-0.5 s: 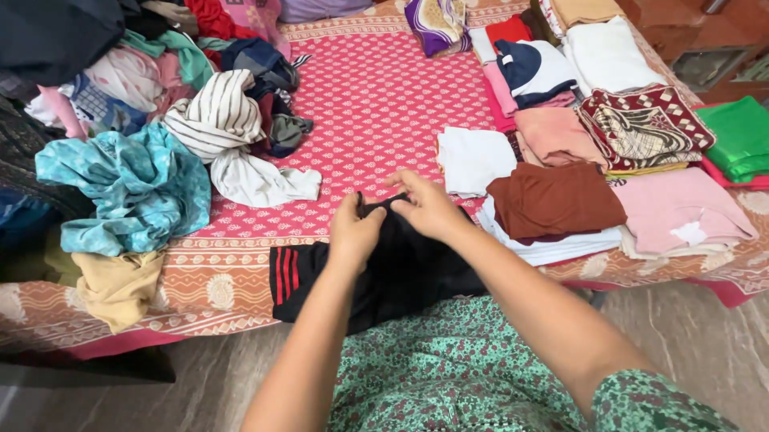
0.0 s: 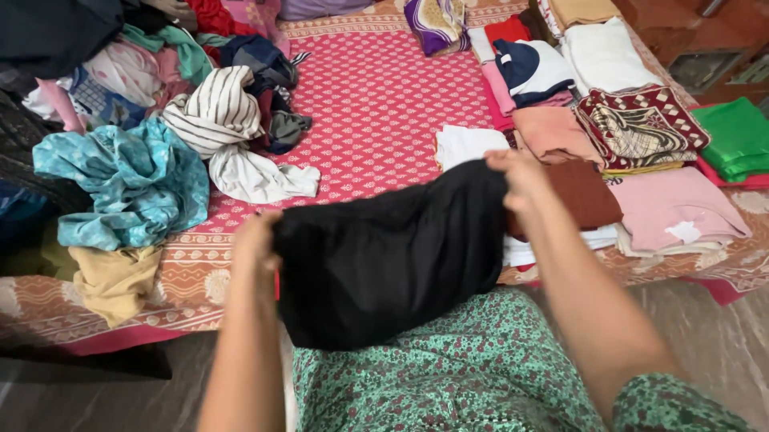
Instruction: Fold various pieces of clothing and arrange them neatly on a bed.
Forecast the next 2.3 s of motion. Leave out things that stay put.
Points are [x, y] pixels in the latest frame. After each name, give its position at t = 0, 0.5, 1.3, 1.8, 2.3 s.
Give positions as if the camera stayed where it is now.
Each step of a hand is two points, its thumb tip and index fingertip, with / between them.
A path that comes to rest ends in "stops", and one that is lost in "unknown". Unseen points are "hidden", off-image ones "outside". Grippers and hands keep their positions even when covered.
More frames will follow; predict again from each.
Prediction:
black garment with red stripes: [390, 258] [386, 277] [409, 265] [424, 262] [439, 244]
left hand: [279, 210]/[281, 214] [391, 230]/[383, 222] [361, 247]/[340, 238] [442, 281]/[432, 254] [423, 310]/[430, 274]
right hand: [488, 159]/[486, 152] [407, 226]/[397, 217] [446, 231]/[438, 205] [468, 227]/[464, 191] [491, 194]/[484, 172]

